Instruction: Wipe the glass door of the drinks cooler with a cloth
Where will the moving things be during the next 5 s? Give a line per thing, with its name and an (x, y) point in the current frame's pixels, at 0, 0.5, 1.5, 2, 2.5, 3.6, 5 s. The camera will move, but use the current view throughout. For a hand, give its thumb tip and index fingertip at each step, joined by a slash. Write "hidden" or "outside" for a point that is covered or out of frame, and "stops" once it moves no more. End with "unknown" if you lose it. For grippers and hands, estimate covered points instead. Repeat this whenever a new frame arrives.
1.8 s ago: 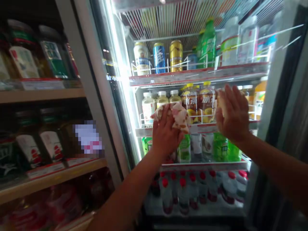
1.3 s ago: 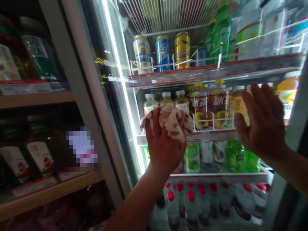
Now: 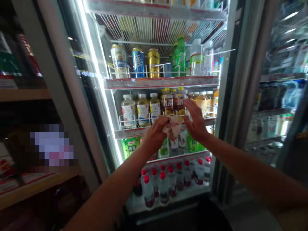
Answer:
pink and white patterned cloth: (170, 127) (194, 114) hidden hidden (185, 113) (192, 95) (187, 92)
left hand: (164, 128)/(169, 121) (168, 129)/(174, 121) (142, 115)/(137, 100) (143, 116)/(138, 100) (142, 114)/(137, 99) stops
right hand: (185, 117)/(181, 102) (193, 115)/(188, 106) unknown

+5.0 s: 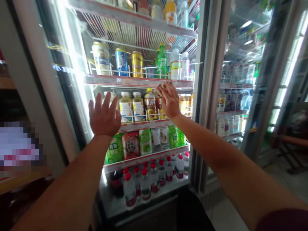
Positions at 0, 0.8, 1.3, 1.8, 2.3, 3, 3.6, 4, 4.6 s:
pink and white patterned cloth: (165, 92) (162, 98) (165, 89) (168, 87) (164, 93) (161, 98) (158, 103) (158, 101) (168, 93)
right hand: (164, 96)/(157, 87) (163, 103)/(154, 93) (164, 95)/(157, 83) (165, 94)/(161, 79) (162, 100)/(156, 89) (160, 103)/(153, 93) (157, 108)/(150, 100) (159, 105)/(151, 97) (166, 99)/(159, 88)

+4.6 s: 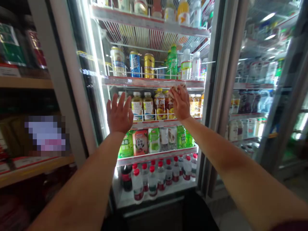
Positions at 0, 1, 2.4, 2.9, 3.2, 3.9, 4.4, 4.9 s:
pink and white patterned cloth: (178, 93) (172, 99) (169, 107) (169, 108) (168, 108) (173, 93) (168, 95) (167, 100)
right hand: (176, 98)/(169, 88) (171, 106)/(164, 96) (167, 115)/(159, 108) (168, 115)/(160, 108) (167, 117)/(159, 111) (168, 101)/(162, 91) (164, 106)/(158, 95) (164, 109)/(157, 99)

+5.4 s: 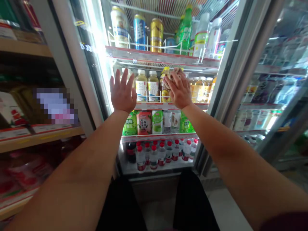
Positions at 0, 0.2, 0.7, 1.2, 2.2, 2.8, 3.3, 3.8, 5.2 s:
pink and white patterned cloth: (175, 78) (176, 78) (174, 80) (173, 82) (176, 82) (175, 84) (171, 82) (179, 71) (177, 86)
right hand: (170, 89)/(163, 76) (172, 88)/(166, 74) (171, 90)/(163, 77) (170, 92)/(163, 81) (172, 91)/(166, 80) (171, 92)/(165, 81) (168, 92)/(159, 85) (174, 83)/(167, 70) (174, 96)/(167, 87)

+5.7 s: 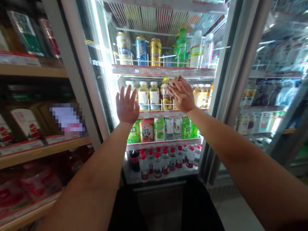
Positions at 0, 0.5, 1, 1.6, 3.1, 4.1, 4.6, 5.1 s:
pink and white patterned cloth: (176, 86) (177, 71) (172, 78) (169, 84) (174, 87) (172, 90) (172, 90) (174, 90)
right hand: (174, 94)/(166, 86) (172, 80)/(167, 67) (168, 86)/(162, 74) (165, 93)/(159, 84) (169, 95)/(163, 85) (166, 100)/(160, 91) (169, 98)/(164, 88) (169, 99)/(164, 89)

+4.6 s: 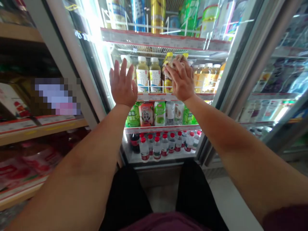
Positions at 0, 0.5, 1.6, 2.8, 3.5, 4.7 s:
pink and white patterned cloth: (176, 67) (178, 66) (175, 71) (180, 70) (175, 76) (174, 91)
right hand: (172, 77)/(166, 64) (172, 78)/(167, 66) (170, 82)/(164, 71) (173, 82)/(168, 69) (170, 87)/(163, 76) (171, 101)/(162, 97)

